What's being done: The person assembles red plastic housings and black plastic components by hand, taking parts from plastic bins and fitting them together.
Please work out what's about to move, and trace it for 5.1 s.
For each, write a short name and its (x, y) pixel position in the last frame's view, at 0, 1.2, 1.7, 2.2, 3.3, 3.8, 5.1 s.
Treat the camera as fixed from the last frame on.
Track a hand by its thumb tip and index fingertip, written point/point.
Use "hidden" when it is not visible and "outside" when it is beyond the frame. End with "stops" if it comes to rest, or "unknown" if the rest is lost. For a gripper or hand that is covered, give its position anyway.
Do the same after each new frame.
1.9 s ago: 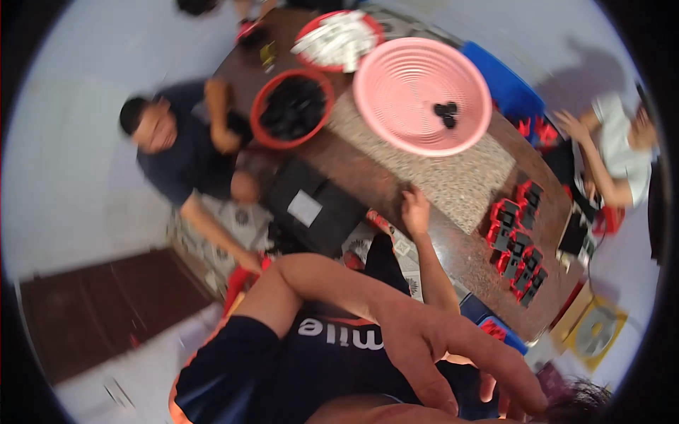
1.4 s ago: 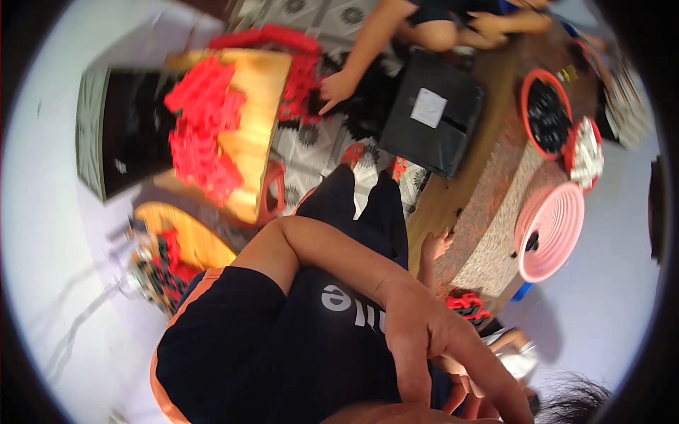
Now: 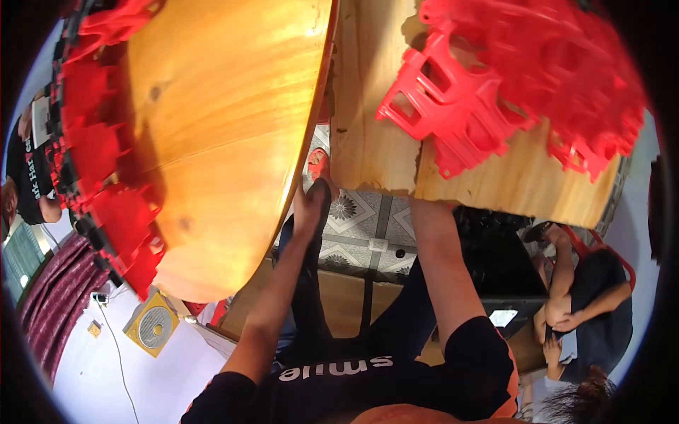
red plastic stool: hidden (403, 216) (391, 233) (431, 195) (401, 209) stops
black plastic base plate: hidden (393, 219) (370, 252) (453, 317) (428, 294) (380, 179) (407, 190)
left hand: (329, 189)/(309, 169) (393, 203)/(373, 175) (373, 273)/(380, 227) (430, 278)/(446, 206) (426, 209)/(442, 172) (394, 133)/(386, 79) (408, 132)/(343, 108)
right hand: (418, 181)/(424, 169) (431, 201)/(441, 183) (394, 212)/(393, 188) (405, 204)/(404, 181) (451, 261)/(505, 261) unknown

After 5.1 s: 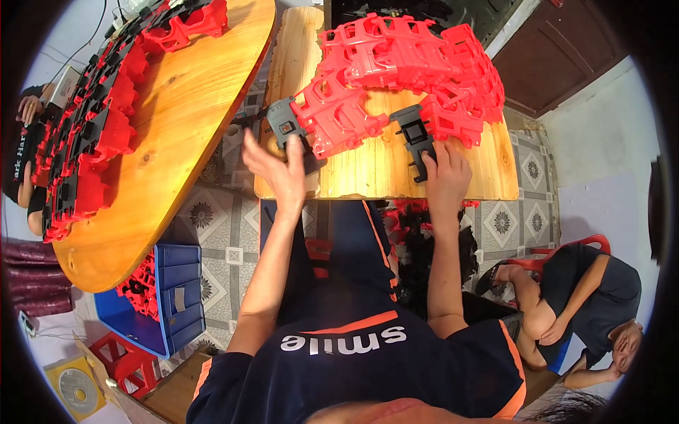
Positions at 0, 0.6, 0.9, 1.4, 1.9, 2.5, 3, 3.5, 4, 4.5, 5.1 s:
black plastic base plate: (416, 139) (422, 167) (422, 167) (423, 149) (431, 151) (375, 136) (364, 138) (347, 149) (308, 158) (271, 175) (286, 193)
red plastic housing: (337, 119) (359, 116) (361, 127) (363, 133) (349, 108) (336, 131) (335, 143) (318, 152) (306, 158) (268, 175) (271, 189)
left hand: (300, 138)/(260, 125) (333, 140)/(319, 115) (360, 131)/(322, 100) (360, 126)/(328, 100) (323, 98)/(336, 93) (334, 147)/(303, 101) (334, 156)/(308, 105) (339, 171)/(308, 108) (295, 167)/(284, 121) (261, 182)/(240, 136) (301, 209)/(238, 148)
right hand: (430, 153)/(439, 141) (397, 125)/(399, 121) (367, 161)/(376, 148) (435, 155)/(437, 138) (448, 157)/(439, 144) (396, 171)/(389, 145) (390, 171)/(381, 145) (365, 180)/(357, 159) (345, 139)/(339, 88) (291, 185)/(283, 162) (276, 155)/(276, 110)

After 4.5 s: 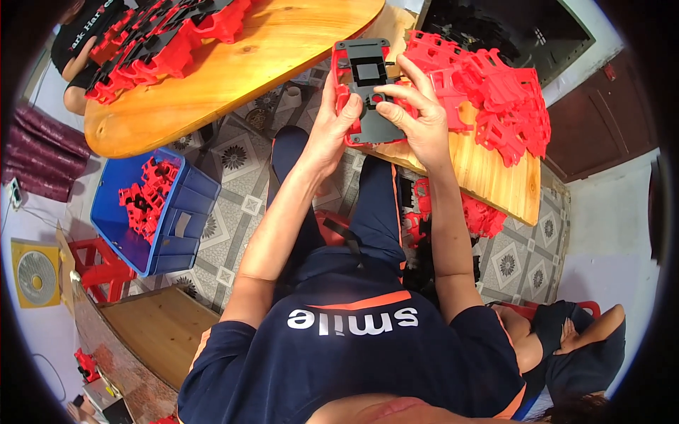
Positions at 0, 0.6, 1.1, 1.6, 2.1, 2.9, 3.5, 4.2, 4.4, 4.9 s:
black plastic base plate: (370, 90) (377, 108) (153, 126) (86, 90) (87, 78) stops
red plastic housing: (361, 95) (358, 108) (147, 143) (89, 100) (88, 97) (85, 90) stops
assembled red and black housing: hidden hidden hidden (205, 19) (205, 19) (205, 19) (167, 89) (112, 98) stops
assembled red and black housing: outside outside outside outside outside outside outside outside outside (262, 15)
left hand: (358, 94)/(340, 67) (381, 127)/(338, 72) (149, 137)/(118, 158) (90, 74)/(96, 72) (125, 79)/(102, 57) (126, 87)/(104, 72) (200, 117)/(140, 86) (131, 99)/(81, 108) (140, 98)/(87, 102) (265, 87)/(232, 36)
right hand: (378, 108)/(378, 89) (374, 83)/(381, 57) (216, 121)/(212, 63) (287, 56)/(279, 46) (279, 59)/(272, 51) (140, 86)/(126, 65) (195, 94)/(158, 57) (245, 5)/outside outside (283, 31)/outside

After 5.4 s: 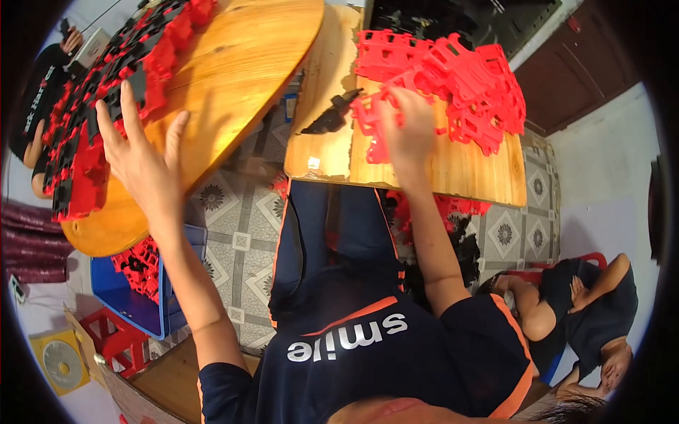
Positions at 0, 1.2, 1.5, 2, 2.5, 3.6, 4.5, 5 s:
black plastic base plate: (331, 114) (331, 116) (328, 138) (313, 156) (307, 175) (128, 296) (100, 152) hidden
red plastic housing: (387, 111) (281, 185) (294, 173) (298, 179) (302, 189) (118, 287) (121, 170) hidden
assembled red and black housing: hidden (126, 156) (126, 156) (126, 156) (126, 156) (126, 156) (128, 98) hidden
left hand: (189, 113)/(143, 82) (258, 202)/(262, 170) (280, 187)/(264, 156) (301, 188)/(281, 151) (290, 176)/(267, 152) (101, 324)/(101, 299) (97, 162)/(81, 190) (142, 135)/(79, 162)
right hand: (379, 108)/(393, 92) (334, 96)/(332, 88) (358, 137)/(362, 122) (327, 183)/(346, 173) (323, 197)/(345, 188) (149, 148)/(119, 104) (134, 80)/(155, 63) (322, 115)/(335, 100)

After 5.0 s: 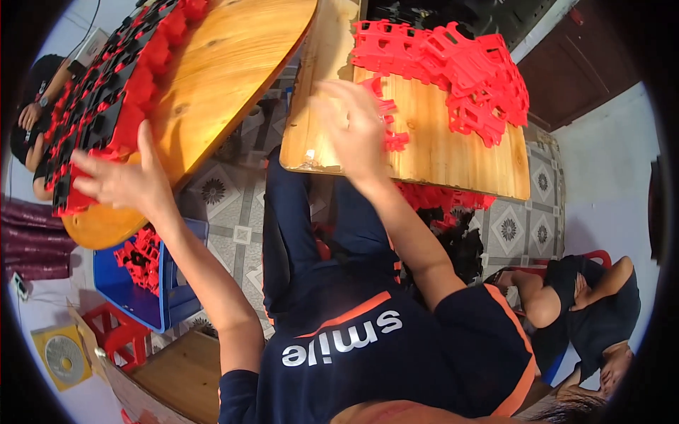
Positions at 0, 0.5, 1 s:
red plastic housing: (384, 114) (353, 104) (347, 111)
left hand: (137, 125)/(76, 151) (351, 105)/(310, 95) (333, 116)/(319, 100)
right hand: (315, 102)/(328, 86) (384, 121)/(381, 101) (414, 23)/(407, 15)

